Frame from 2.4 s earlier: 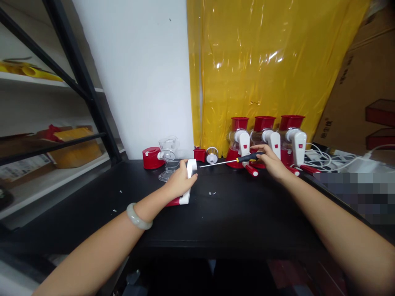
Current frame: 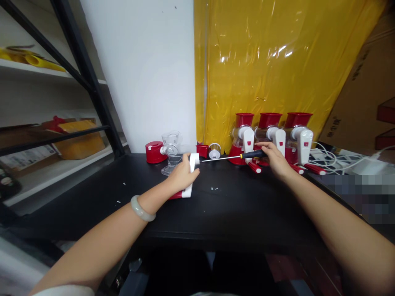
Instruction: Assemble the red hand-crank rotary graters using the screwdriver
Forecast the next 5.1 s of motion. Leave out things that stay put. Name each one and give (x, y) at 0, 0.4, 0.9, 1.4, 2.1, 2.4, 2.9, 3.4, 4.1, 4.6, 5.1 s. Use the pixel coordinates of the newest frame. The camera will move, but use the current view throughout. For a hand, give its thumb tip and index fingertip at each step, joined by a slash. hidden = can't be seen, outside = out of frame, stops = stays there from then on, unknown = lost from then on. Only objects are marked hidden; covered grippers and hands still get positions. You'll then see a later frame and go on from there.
right hand: (260, 147)/(257, 146) (260, 152)/(258, 144) (257, 147)/(255, 147) (259, 146)/(253, 151) (256, 151)/(256, 146) (256, 149)/(255, 146) (257, 146)/(252, 153) (256, 147)/(251, 155) (256, 151)/(255, 144) (256, 148)/(254, 146) (258, 146)/(253, 154)

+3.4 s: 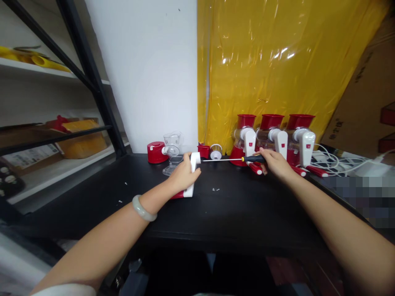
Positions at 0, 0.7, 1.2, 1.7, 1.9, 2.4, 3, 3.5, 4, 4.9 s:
right hand: (258, 149)/(253, 156) (258, 152)/(257, 145) (258, 149)/(256, 147) (260, 147)/(255, 155) (260, 147)/(257, 149) (260, 149)/(265, 139) (261, 146)/(257, 150) (260, 153)/(259, 147) (260, 148)/(256, 151) (258, 153)/(259, 147)

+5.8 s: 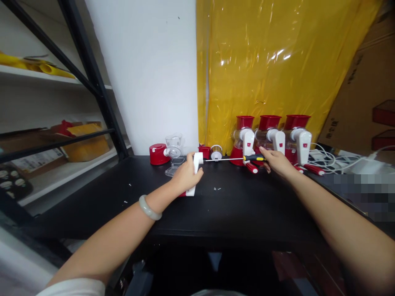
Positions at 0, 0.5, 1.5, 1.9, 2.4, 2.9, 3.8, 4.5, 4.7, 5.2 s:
right hand: (259, 148)/(264, 162) (258, 151)/(259, 147) (258, 149)/(262, 164) (255, 150)/(257, 150) (254, 153)/(254, 152) (256, 149)/(257, 159) (254, 151)/(254, 153) (257, 150)/(258, 160) (258, 147)/(266, 164) (254, 152)/(257, 148)

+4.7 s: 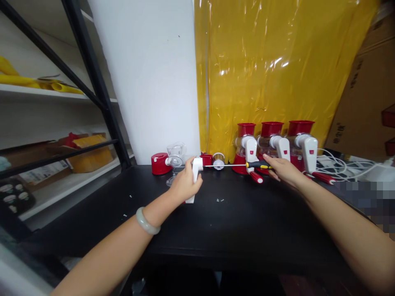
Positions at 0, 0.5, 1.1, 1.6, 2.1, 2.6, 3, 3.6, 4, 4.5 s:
right hand: (262, 156)/(271, 173) (258, 161)/(260, 156) (262, 157)/(267, 166) (263, 157)/(263, 158) (261, 161)/(261, 160) (263, 156)/(267, 169) (263, 157)/(264, 157) (260, 162)/(260, 159) (260, 160)/(259, 163) (261, 157)/(266, 169)

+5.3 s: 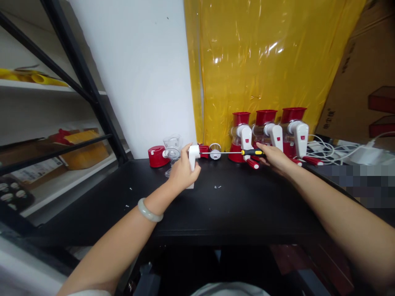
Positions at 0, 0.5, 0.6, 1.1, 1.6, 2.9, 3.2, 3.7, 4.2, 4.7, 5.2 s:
left hand: (196, 165)/(190, 145) (196, 169)/(193, 157) (196, 168)/(193, 156) (195, 165)/(190, 148) (194, 163)/(186, 143) (193, 164)/(188, 148) (193, 163)/(186, 144) (194, 163)/(188, 145) (195, 166)/(191, 150) (193, 163)/(185, 143) (195, 167)/(192, 151)
right hand: (255, 142)/(259, 154) (252, 150)/(253, 148) (252, 149)/(253, 149) (254, 145)/(257, 155) (256, 143)/(257, 160) (253, 147)/(257, 151) (256, 143)/(261, 156) (257, 144)/(256, 142) (257, 144)/(258, 145) (258, 140)/(257, 150) (254, 148)/(256, 146)

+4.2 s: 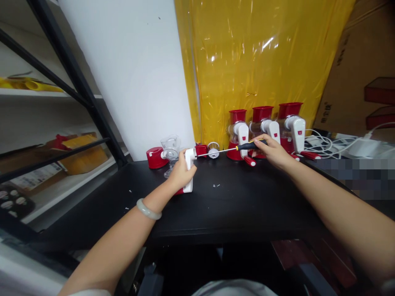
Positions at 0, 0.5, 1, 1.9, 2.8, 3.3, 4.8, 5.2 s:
white crank with red grip: (188, 172) (187, 164) (189, 173) (188, 170) stops
left hand: (193, 166)/(189, 150) (191, 163)/(182, 143) (193, 167)/(190, 151) (193, 165)/(187, 148) stops
right hand: (254, 141)/(255, 143) (254, 138)/(254, 148) (251, 145)/(253, 143) (253, 144)/(253, 143) (254, 140)/(256, 151) (254, 139)/(258, 155) (252, 141)/(256, 149) (253, 140)/(255, 150)

